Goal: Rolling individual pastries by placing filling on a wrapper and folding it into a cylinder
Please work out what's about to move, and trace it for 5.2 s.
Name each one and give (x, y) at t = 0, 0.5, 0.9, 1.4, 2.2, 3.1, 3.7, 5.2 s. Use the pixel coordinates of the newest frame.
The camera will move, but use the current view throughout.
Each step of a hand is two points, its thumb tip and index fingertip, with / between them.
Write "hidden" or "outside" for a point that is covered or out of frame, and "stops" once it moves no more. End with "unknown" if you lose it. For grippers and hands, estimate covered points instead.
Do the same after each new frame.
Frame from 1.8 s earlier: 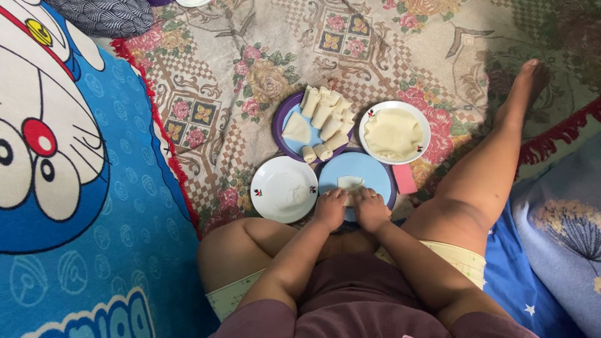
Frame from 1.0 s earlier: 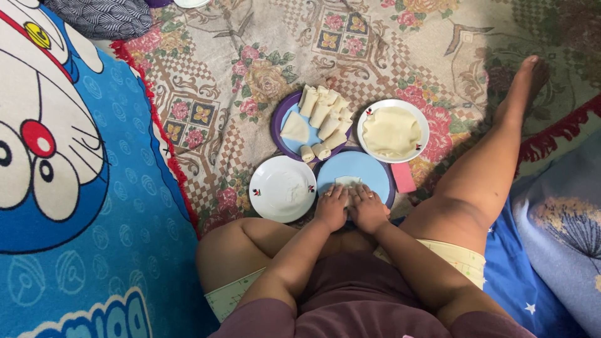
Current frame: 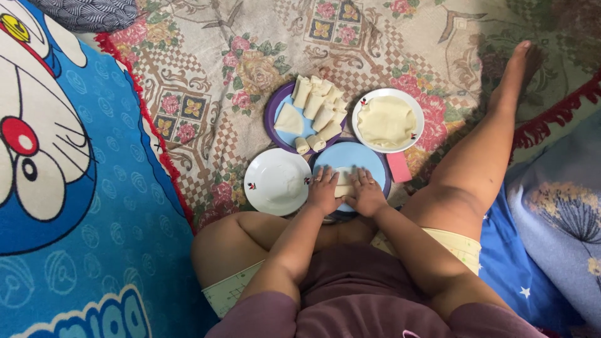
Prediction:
rolled cream pastry: (344, 187) (346, 188) (346, 186) (347, 184) hidden (349, 177) stops
left hand: (343, 199)/(338, 173) (338, 199)/(336, 180) (346, 221)/(347, 198) (343, 220)/(346, 191) (344, 200)/(346, 172) (340, 194)/(341, 172) (343, 187)/(343, 162) (322, 187)/(324, 180)
right hand: (344, 200)/(351, 175) (356, 201)/(361, 188) (354, 213)/(351, 195) (350, 212)/(351, 191) (351, 198)/(349, 173) (357, 194)/(352, 175) (353, 190)/(349, 163) (324, 212)/(329, 190)

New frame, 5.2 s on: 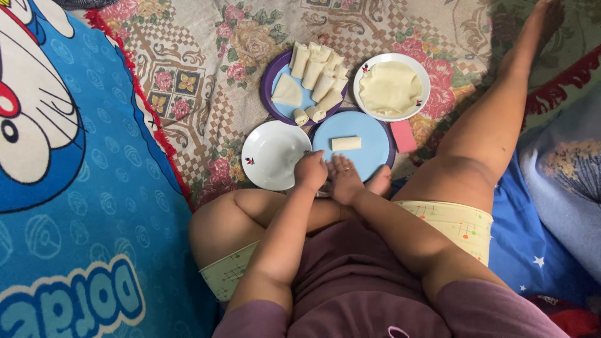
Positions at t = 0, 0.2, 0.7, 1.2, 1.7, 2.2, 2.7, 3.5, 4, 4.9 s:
rolled cream pastry: (347, 144) (347, 144) (342, 146) (341, 147) (341, 147) (339, 146) (340, 148) (340, 145) (339, 143) (346, 158)
left hand: (321, 158)/(323, 151) (327, 156)/(323, 161) (337, 153)/(335, 145) (329, 176)/(333, 154) (332, 160)/(329, 147) (337, 151)/(335, 140) (338, 153)/(331, 140) (339, 170)/(339, 158) (336, 164)/(331, 151) (350, 152)/(345, 155)
right hand: (323, 184)/(329, 162) (338, 164)/(342, 159) (339, 158)/(346, 148) (362, 170)/(356, 155) (354, 157)/(354, 143) (345, 158)/(347, 146) (352, 156)/(353, 142) (346, 167)/(354, 162) (340, 150)/(349, 149) (345, 159)/(348, 152)

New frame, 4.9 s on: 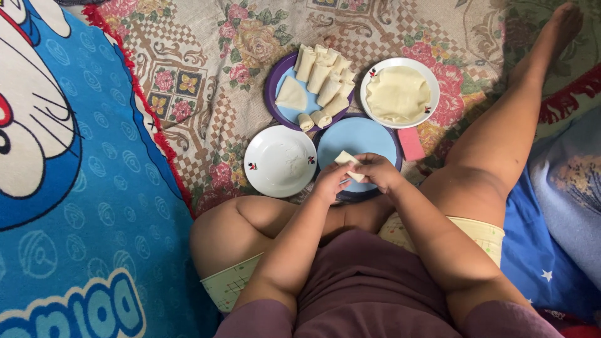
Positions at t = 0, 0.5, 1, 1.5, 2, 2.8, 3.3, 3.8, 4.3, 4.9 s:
left hand: (355, 161)/(349, 163) (354, 161)/(348, 156) (347, 156)/(343, 155) (342, 152)/(340, 155) (344, 157)/(339, 156) (345, 154)/(338, 152) (353, 164)/(346, 160) (354, 164)/(345, 153) (354, 157)/(353, 156) (346, 150)/(347, 150)
right hand: (350, 168)/(352, 160) (357, 164)/(360, 150) (359, 163)/(358, 156) (355, 167)/(355, 159) (356, 168)/(357, 160) (354, 173)/(356, 163) (357, 163)/(355, 158) (354, 167)/(356, 161) (353, 167)/(349, 164) (350, 168)/(348, 164)

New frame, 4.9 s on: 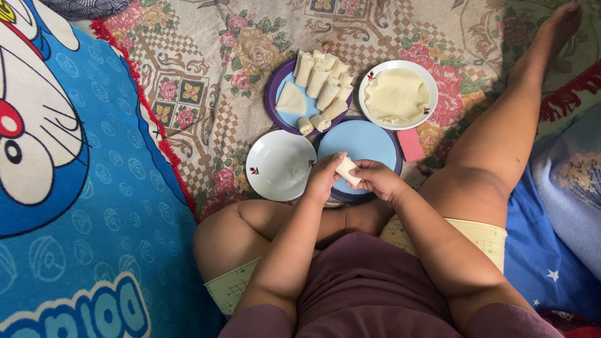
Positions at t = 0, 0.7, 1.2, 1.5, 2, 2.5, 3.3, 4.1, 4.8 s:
rolled cream pastry: (348, 171) (350, 170) (342, 166) (339, 167) (320, 123) (306, 116) stops
left hand: (343, 154)/(345, 154) (352, 167)/(348, 160) (344, 158)/(339, 162) (333, 149)/(330, 153) (323, 121)/(307, 117) (305, 118)/(304, 113) (310, 115)/(308, 106) (365, 165)/(361, 158) (360, 160)/(356, 148)
right hand: (348, 171)/(345, 167) (355, 168)/(355, 157) (346, 165)/(351, 160) (341, 167)/(347, 162) (323, 126)/(330, 123) (308, 113)/(311, 111) (321, 130)/(322, 129) (386, 141)/(386, 143) (407, 81)/(410, 77)

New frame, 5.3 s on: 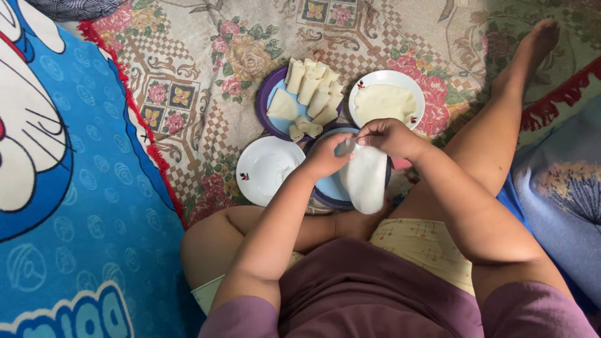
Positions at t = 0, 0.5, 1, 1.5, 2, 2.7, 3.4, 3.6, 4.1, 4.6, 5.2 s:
thin round pastry wrapper: (364, 174) (349, 164) stops
left hand: (355, 154)/(352, 131) (328, 178)/(332, 181) (334, 191)/(335, 191) (331, 190)/(334, 191) (332, 190)/(338, 179) (346, 206)/(341, 181) (349, 198)/(349, 190) (345, 195)/(338, 175) (343, 192)/(339, 171) (342, 191)/(341, 170) (343, 201)/(340, 178)
right hand: (358, 141)/(355, 138) (361, 194)/(356, 192) (359, 189)/(363, 191) (361, 189)/(366, 192) (367, 192)/(367, 183) (350, 200)/(351, 185) (355, 189)/(364, 167) (356, 191)/(366, 170) (348, 189)/(358, 169) (345, 190)/(354, 169) (345, 197)/(349, 174)

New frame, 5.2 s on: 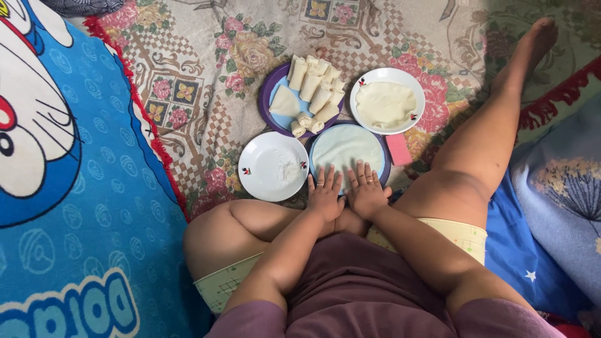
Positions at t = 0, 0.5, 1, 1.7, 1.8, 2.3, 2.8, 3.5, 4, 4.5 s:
left hand: (344, 196)/(341, 174) (346, 201)/(337, 181) (347, 200)/(336, 185) (352, 203)/(346, 187) (351, 201)/(344, 183) (336, 192)/(337, 184) (292, 173)/(285, 166) (284, 173)/(276, 167) (286, 175)/(279, 170) (289, 181)/(278, 171)
right hand: (346, 192)/(350, 170) (349, 198)/(351, 187) (354, 195)/(358, 194) (353, 191)/(357, 187) (353, 190)/(359, 184) (353, 185)/(358, 184) (317, 175)/(316, 168) (291, 177)/(292, 175) (294, 170)/(295, 172) (291, 171)/(290, 171)

